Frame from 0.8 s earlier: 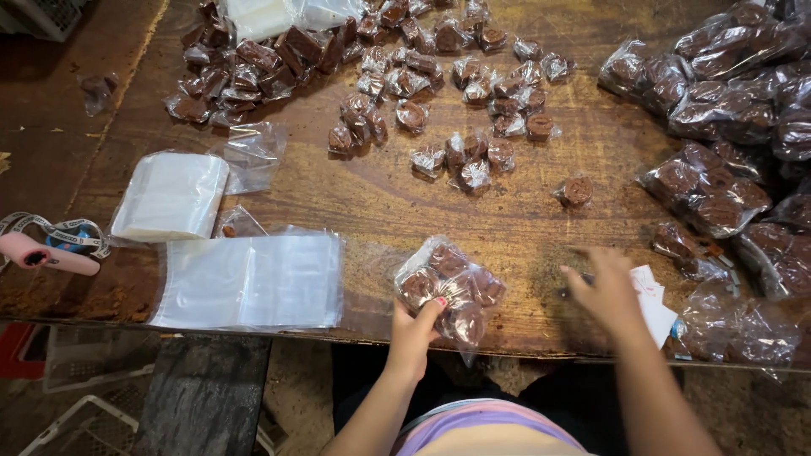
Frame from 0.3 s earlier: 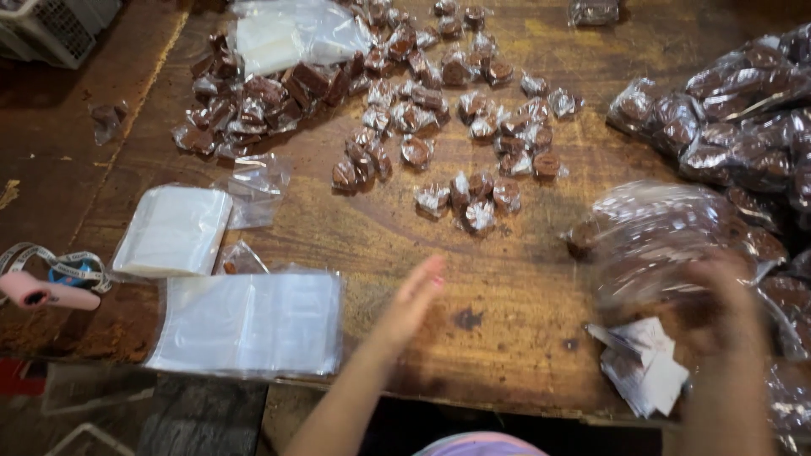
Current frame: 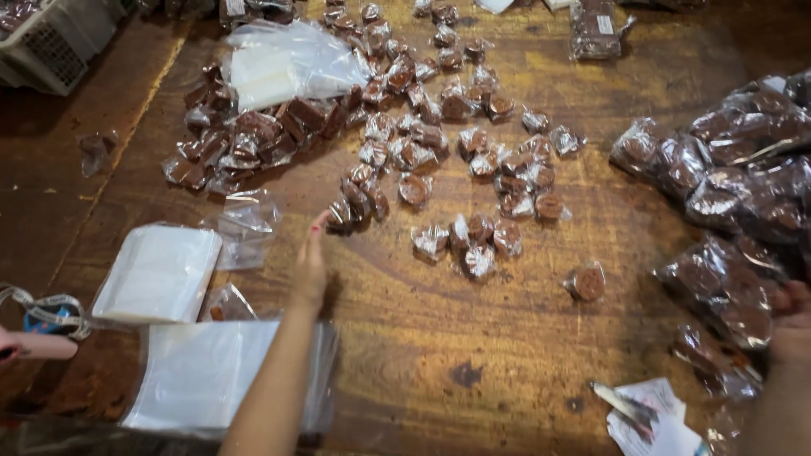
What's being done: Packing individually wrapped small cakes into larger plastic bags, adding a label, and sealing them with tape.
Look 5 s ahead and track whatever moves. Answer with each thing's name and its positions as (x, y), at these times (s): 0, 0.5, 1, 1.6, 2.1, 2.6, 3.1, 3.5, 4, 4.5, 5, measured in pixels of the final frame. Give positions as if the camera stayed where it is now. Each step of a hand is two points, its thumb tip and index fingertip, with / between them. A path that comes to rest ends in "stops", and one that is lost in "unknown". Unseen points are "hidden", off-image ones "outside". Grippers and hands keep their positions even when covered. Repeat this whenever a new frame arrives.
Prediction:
bunch of wrapped round cakes: (454, 180) (454, 180) (440, 177) (443, 204) (453, 243) (502, 261) (512, 282) (520, 334) (532, 322) (540, 328) (546, 321)
left hand: (313, 226)/(330, 210) (349, 156)/(339, 151) (346, 150)/(338, 144) (351, 154)/(340, 148) (408, 198)/(406, 171) (444, 232)/(450, 212) (453, 249)/(449, 212) (468, 295)/(465, 270) (376, 387)/(373, 385) (384, 403)/(389, 399) (388, 407)/(395, 392)
right hand: (791, 282)/(794, 289) (543, 133)/(547, 120) (451, 78)/(462, 61) (395, 128)/(398, 121) (411, 201)/(397, 182) (483, 135)/(484, 108) (500, 216)/(496, 200) (516, 294)/(511, 274) (401, 396)/(386, 371) (488, 379)/(471, 338) (451, 418)/(427, 386)

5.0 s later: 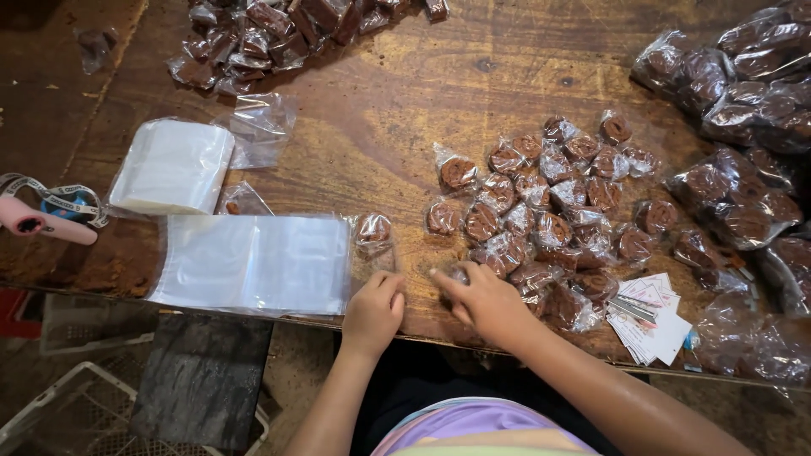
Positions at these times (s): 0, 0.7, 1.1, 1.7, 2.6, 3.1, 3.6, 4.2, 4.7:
clear plastic packing bag: (376, 269) (393, 282) (395, 284) (394, 290) (400, 288) (393, 286) (394, 285) (393, 280) (404, 282)
left hand: (397, 293)/(404, 280) (439, 324)/(453, 275) (436, 314)/(446, 270) (433, 319)/(443, 275) (439, 326)/(452, 273) (455, 302)/(442, 279) (432, 298)/(429, 268) (421, 291)/(403, 233) (438, 318)/(458, 307)
right hand: (456, 302)/(435, 275) (443, 310)/(434, 313) (501, 334)/(492, 307) (468, 310)/(466, 271) (453, 295)/(439, 270) (461, 282)/(449, 272) (451, 309)/(455, 307) (497, 237)/(506, 216) (486, 259)/(482, 234)

